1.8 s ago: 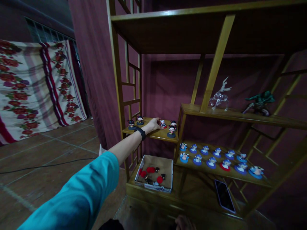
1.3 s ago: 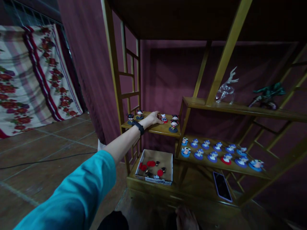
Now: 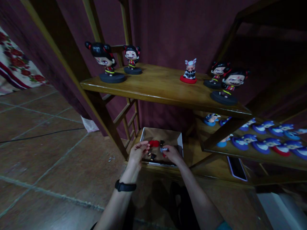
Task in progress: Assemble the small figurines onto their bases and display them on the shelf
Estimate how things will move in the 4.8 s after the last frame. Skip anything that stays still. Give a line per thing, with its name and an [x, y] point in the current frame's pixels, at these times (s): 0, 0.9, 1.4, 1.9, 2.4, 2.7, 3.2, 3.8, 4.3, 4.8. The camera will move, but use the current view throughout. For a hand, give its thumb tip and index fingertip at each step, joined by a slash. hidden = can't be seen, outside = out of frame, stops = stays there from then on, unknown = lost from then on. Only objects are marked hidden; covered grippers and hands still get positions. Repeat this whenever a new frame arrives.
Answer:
white-haired figurine: [165, 149] [146, 140] [147, 143] [148, 142] [150, 142] [143, 140] [138, 138] [139, 139] [144, 139] [145, 139]
round red base: [166, 155] [166, 155] [165, 155] [164, 144] [175, 142] [174, 147] [171, 150] [167, 154] [166, 152] [157, 145]
left hand: [148, 145]/[148, 142] [147, 142]/[146, 139] [146, 143]/[148, 142] [146, 140]/[149, 137] [151, 141]/[151, 138] [142, 139]/[145, 138] [135, 138]/[137, 137] [138, 140]/[140, 139] [143, 142]/[145, 139] [148, 143]/[147, 140]
right hand: [162, 152]/[161, 150] [168, 151]/[166, 149] [167, 157]/[164, 153] [165, 145]/[165, 140] [166, 148]/[164, 146] [178, 143]/[175, 139] [170, 149]/[169, 144] [168, 143]/[166, 140] [167, 156]/[165, 149] [161, 145]/[158, 142]

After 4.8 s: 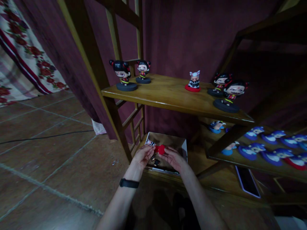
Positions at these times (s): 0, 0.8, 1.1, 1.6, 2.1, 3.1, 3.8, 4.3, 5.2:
white-haired figurine: [150, 144] [157, 145] [157, 144] [157, 144] [157, 145] [157, 147] [160, 149] [159, 150] [161, 147]
round red base: [161, 149] [161, 148] [161, 148] [161, 149] [160, 149] [160, 151] [159, 154] [158, 155] [161, 153]
left hand: [153, 147]/[152, 144] [160, 147]/[158, 144] [159, 147]/[157, 144] [159, 147]/[156, 144] [159, 147]/[157, 146] [159, 149]/[159, 147] [158, 148]/[158, 148] [158, 150]/[157, 150] [161, 150]/[159, 147]

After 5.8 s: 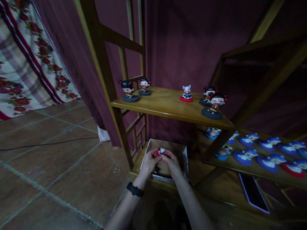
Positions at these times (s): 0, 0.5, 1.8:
round red base: [158, 154] [158, 156] [160, 160]
left hand: [163, 157]/[161, 150] [163, 159]/[160, 151] [162, 163]/[159, 155]

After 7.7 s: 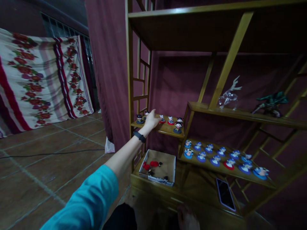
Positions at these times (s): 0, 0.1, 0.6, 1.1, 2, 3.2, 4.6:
round red base: [154, 164] [154, 164] [154, 164] [154, 164] [155, 164] [145, 162] [151, 161]
small black-haired figurine: [160, 164] [160, 164] [160, 164] [160, 164] hidden [154, 162] [158, 155]
left hand: [161, 120]/[157, 112] [156, 123]/[153, 114] [145, 169]/[147, 168] [144, 157]/[144, 156] [151, 160]/[152, 159] [145, 159]/[144, 158] [149, 160]/[149, 158]
right hand: [182, 210]/[177, 210] [183, 213]/[178, 211] [172, 187]/[168, 185] [158, 167]/[156, 165] [156, 162]/[155, 161] [153, 160]/[153, 160] [157, 156]/[158, 154]

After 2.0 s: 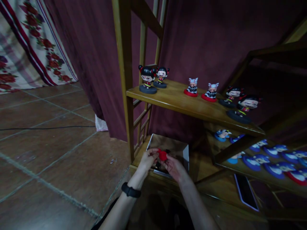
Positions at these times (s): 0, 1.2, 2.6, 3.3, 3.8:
round red base: [163, 155] [148, 150] [157, 151] [160, 150] [161, 150]
small black-haired figurine: hidden [160, 152] [168, 145] [165, 147] [166, 147]
left hand: [160, 153]/[159, 151] [149, 149]/[147, 147] [156, 152]/[156, 149] [160, 148]/[159, 149] [163, 151]/[161, 149]
right hand: [167, 155]/[164, 154] [161, 151]/[160, 150] [169, 147]/[169, 145] [165, 149]/[166, 143] [166, 148]/[167, 144]

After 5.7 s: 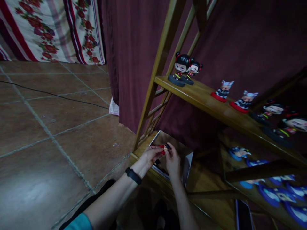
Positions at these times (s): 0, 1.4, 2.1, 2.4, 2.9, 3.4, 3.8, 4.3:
round red base: [162, 149] [169, 147] [172, 146] [170, 146] [165, 150] [165, 151] [165, 152] [165, 149]
left hand: [165, 149]/[164, 149] [165, 150]/[165, 146] [169, 148]/[169, 143] [168, 148]/[167, 144] [166, 150]/[164, 146] stops
right hand: [167, 150]/[168, 144] [168, 151]/[170, 144] [174, 151]/[172, 145] [171, 149]/[169, 146] stops

